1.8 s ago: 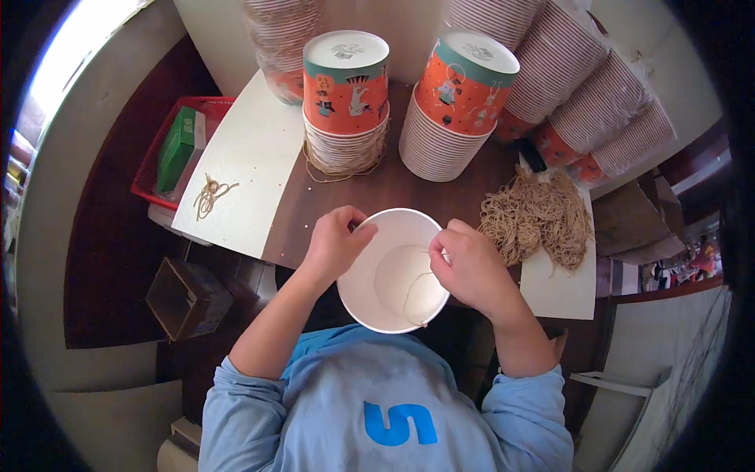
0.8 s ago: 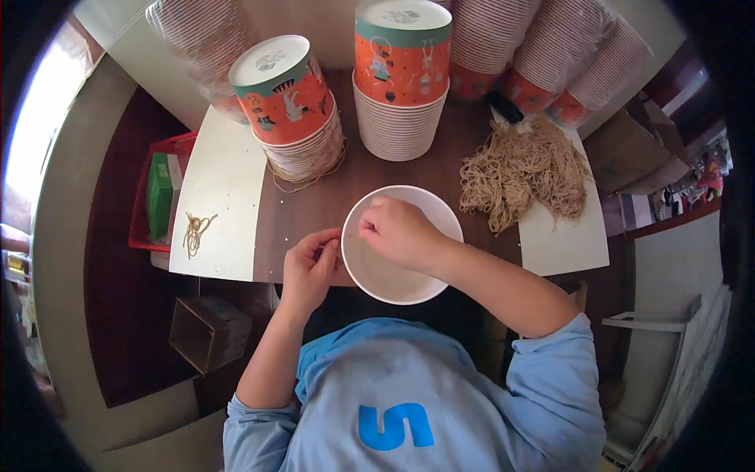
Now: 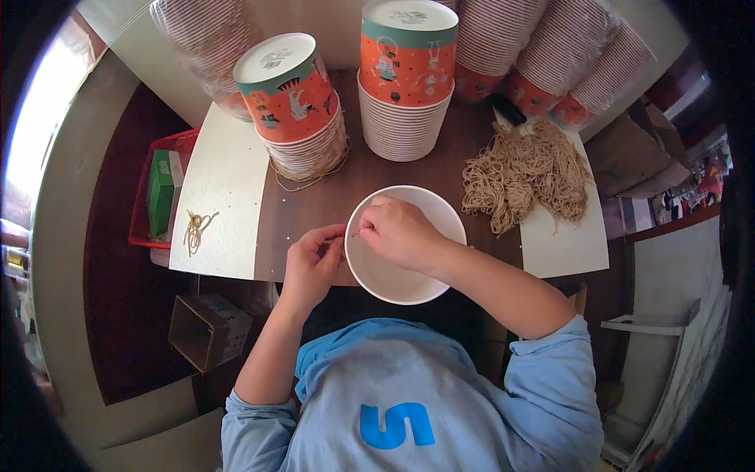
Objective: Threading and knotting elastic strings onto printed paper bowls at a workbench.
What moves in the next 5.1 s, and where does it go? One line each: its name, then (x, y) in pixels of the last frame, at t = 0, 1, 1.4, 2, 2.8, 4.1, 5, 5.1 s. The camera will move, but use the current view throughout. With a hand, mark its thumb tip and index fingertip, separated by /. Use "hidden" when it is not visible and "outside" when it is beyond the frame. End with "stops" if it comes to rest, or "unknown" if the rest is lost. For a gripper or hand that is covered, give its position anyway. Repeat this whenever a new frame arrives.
orange printed paper bowl: (405, 244) (373, 203) (371, 204) (367, 204) (335, 205) (317, 212) stops
tan elastic string: (355, 234) (343, 259) (347, 232) (347, 246) (335, 262) (336, 266) (332, 270) (331, 271)
left hand: (340, 240)/(343, 229) (322, 268)/(328, 272) (351, 254)/(360, 250) (337, 257)/(343, 252) (334, 274)/(331, 270) (340, 284)/(333, 281) (334, 281)/(331, 281) (334, 281)/(331, 281)
right hand: (367, 229)/(371, 231) (405, 235)/(405, 229) (337, 243)/(330, 241) (356, 256)/(350, 250) (352, 268)/(349, 259) (347, 267)/(343, 270) (357, 261)/(355, 264) (350, 267)/(342, 273)

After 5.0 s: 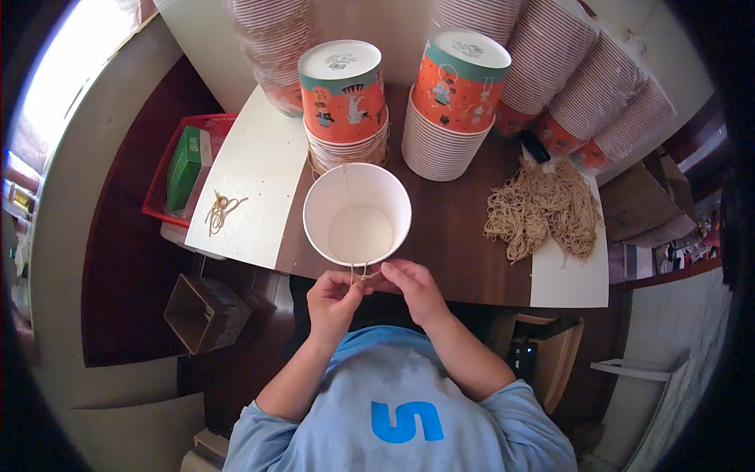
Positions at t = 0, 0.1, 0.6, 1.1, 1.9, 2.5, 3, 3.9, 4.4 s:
orange printed paper bowl: (357, 214) (357, 214) (357, 214) (357, 214) (357, 214) (360, 211) (356, 212) (295, 100) (338, 73)
left hand: (359, 282)/(356, 281) (359, 282)/(356, 281) (362, 282)/(356, 280) (374, 275)/(375, 270) (361, 273)/(360, 281) (359, 279)/(356, 283) (311, 252)/(312, 259) (278, 165)/(247, 118) (332, 115)/(298, 76)
right hand: (383, 266)/(380, 269) (377, 271)/(368, 275) (382, 267)/(375, 268) (378, 274)/(382, 271) (387, 264)/(390, 267) (369, 281)/(371, 272) (379, 267)/(381, 238) (407, 131)/(379, 74) (380, 98)/(371, 76)

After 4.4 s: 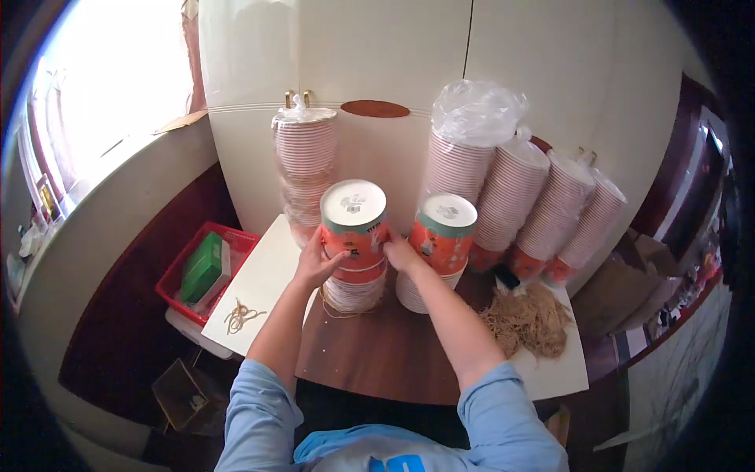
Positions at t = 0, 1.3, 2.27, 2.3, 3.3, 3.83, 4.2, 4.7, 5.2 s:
orange printed paper bowl: (354, 224) (361, 239) stops
orange printed paper bowl: (442, 234) (549, 157) (402, 357) (403, 357) (402, 350) stops
tan elastic string: hidden hidden (484, 315) (484, 315) (492, 332) (496, 346) (509, 356) (515, 367) (467, 374)
left hand: (348, 257)/(324, 222) (372, 363)/(368, 346) (368, 355)/(365, 336) (368, 356)/(363, 338) (438, 385)/(457, 362) (438, 381)/(432, 348) (439, 405)/(446, 405) (467, 406)/(474, 381) (422, 401)/(422, 403)
right hand: (383, 246)/(377, 227) (580, 208)/(593, 197) (481, 319)/(486, 321) (486, 313)/(488, 316) (529, 293)/(518, 300) (533, 301)/(521, 309) (555, 299)/(545, 312) (555, 311)/(547, 327) (514, 335)/(520, 333)

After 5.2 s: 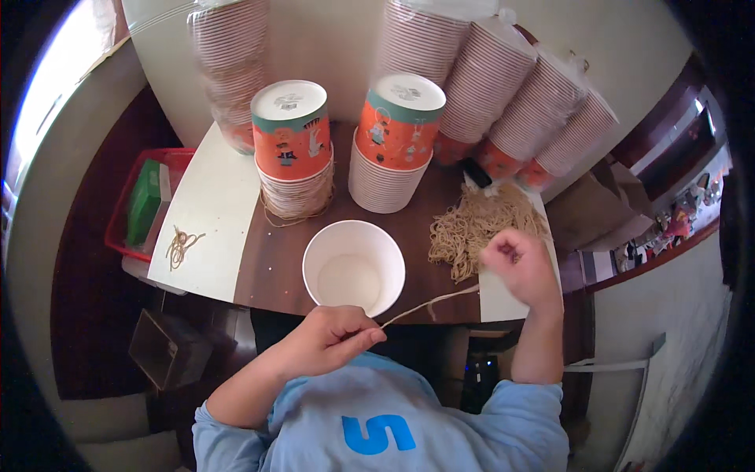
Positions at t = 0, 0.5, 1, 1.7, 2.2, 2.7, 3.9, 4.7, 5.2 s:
orange printed paper bowl: (354, 269) (354, 269) (354, 269) (354, 269) (354, 269) (352, 269) (371, 250) (366, 252) (355, 244)
tan elastic string: (434, 301) (368, 325) (361, 320) (353, 322) (376, 314) (316, 268) (341, 295) (333, 299) (332, 297)
left hand: (379, 338)/(380, 339) (367, 324)/(370, 335) (350, 318)/(365, 334) (346, 328)/(350, 330) (296, 283)/(293, 276) (300, 278)/(298, 271) (320, 312)/(322, 316) (331, 320)/(328, 315) (329, 319)/(327, 297)
right hand: (492, 251)/(500, 249) (376, 332)/(364, 311) (376, 317)/(376, 312) (361, 327)/(359, 321) (322, 272)/(321, 270) (317, 270)/(317, 269) (357, 329)/(353, 323) (342, 324)/(344, 319) (337, 312)/(337, 309)

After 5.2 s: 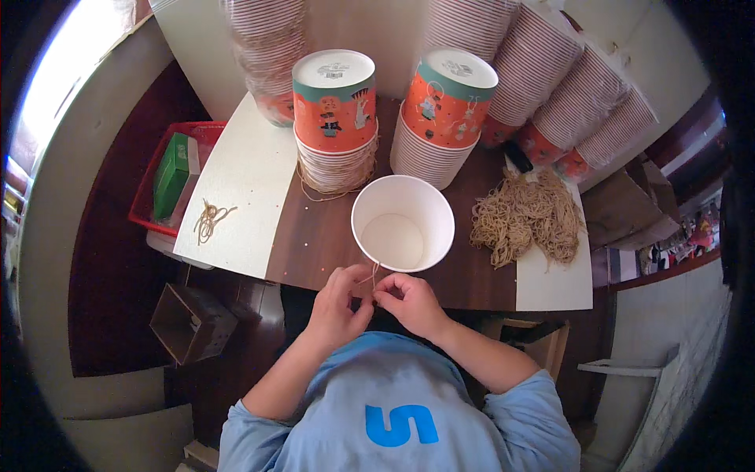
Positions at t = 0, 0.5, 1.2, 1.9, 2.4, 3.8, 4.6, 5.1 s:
orange printed paper bowl: (402, 223) (390, 213) (375, 206) (367, 205) stops
tan elastic string: (374, 277) (377, 268) (358, 258) stops
left hand: (370, 300)/(369, 277) (373, 277)/(369, 268) (355, 268)/(360, 270) (356, 269)/(355, 270) (358, 275)/(355, 263) (346, 275)/(344, 272) (364, 271)/(364, 266) (352, 265)/(353, 269)
right hand: (377, 293)/(377, 289) (386, 278)/(388, 273) (363, 266)/(355, 264) (368, 262)/(359, 265) (369, 259)/(359, 261) (368, 260)/(361, 259) (370, 267)/(369, 266) (373, 262)/(368, 261)

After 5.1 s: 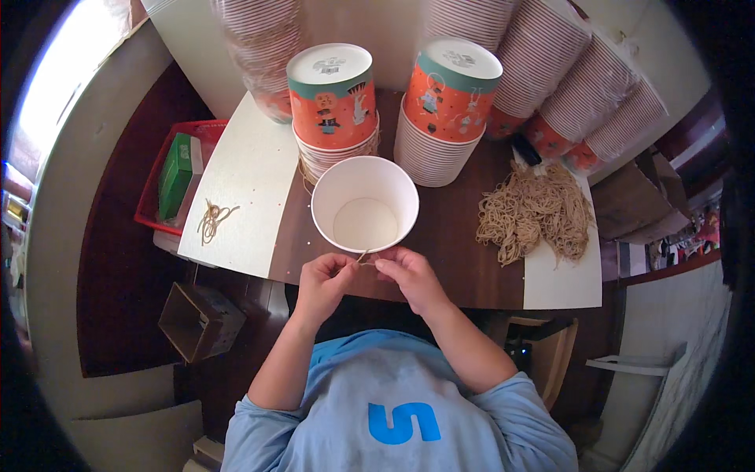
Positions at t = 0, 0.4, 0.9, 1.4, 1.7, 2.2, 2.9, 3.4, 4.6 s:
orange printed paper bowl: (365, 204) (365, 204) (365, 204) (365, 204) (365, 204) (365, 204) (365, 206) (358, 227) (432, 232)
tan elastic string: (363, 258) (368, 258) (364, 257) (368, 257) (365, 259) (361, 263) (357, 281) (373, 295) (388, 305)
left hand: (354, 264)/(355, 268) (358, 265)/(359, 263) (356, 263)/(357, 268) (359, 259)/(363, 260) (357, 267)/(361, 267) (351, 273)/(354, 276) (350, 301)/(350, 298) (347, 326)/(351, 321) (364, 310)/(371, 324)
right hand: (376, 261)/(371, 260) (369, 263)/(367, 268) (372, 261)/(371, 266) (374, 260)/(372, 265) (374, 260)/(372, 266) (372, 258)/(371, 264) (368, 286)/(362, 271) (396, 268)/(395, 263) (412, 302)/(410, 297)

